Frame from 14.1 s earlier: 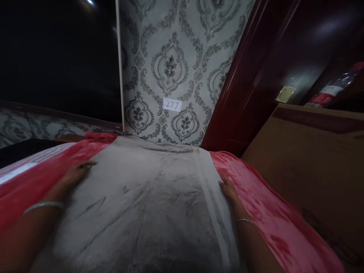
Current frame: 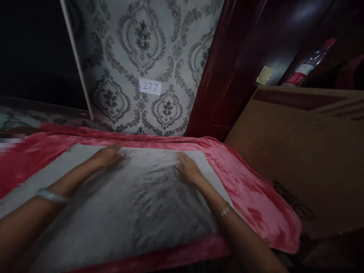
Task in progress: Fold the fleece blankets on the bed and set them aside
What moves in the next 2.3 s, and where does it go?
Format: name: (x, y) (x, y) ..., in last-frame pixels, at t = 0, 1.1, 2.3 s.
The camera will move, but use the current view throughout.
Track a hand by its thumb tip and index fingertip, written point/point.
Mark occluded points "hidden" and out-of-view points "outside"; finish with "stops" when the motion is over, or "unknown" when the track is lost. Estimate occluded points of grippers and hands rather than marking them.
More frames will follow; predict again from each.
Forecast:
left hand: (122, 154)/(121, 145) (78, 150)/(70, 148) (102, 150)/(91, 149)
right hand: (177, 165)/(176, 153) (175, 157)/(174, 152) (193, 159)/(193, 154)

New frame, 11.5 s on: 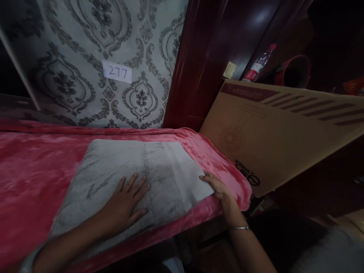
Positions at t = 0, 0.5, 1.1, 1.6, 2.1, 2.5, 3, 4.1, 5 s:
grey fleece blanket with pale stripes: (135, 182) (110, 191) (111, 192) (108, 197) (107, 198) (107, 198) (112, 192) (109, 195) (111, 198)
left hand: (145, 210)/(150, 188) (106, 154)/(113, 153) (107, 151)/(108, 134) (103, 159)/(101, 142) unknown
right hand: (199, 175)/(196, 173) (105, 203)/(94, 189) (79, 223)/(71, 192) (112, 191)/(114, 168) (109, 211)/(110, 183) (96, 238)/(95, 203) (103, 233)/(96, 205) (98, 246)/(89, 222) (160, 199)/(156, 187)

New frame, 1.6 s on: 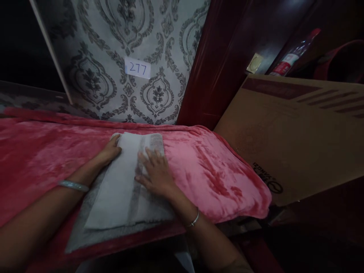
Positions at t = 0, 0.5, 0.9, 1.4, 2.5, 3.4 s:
right hand: (132, 181)/(133, 160) (128, 199)/(129, 173) (119, 222)/(117, 191) (125, 218)/(118, 192) (120, 229)/(112, 206) (175, 193)/(171, 181)

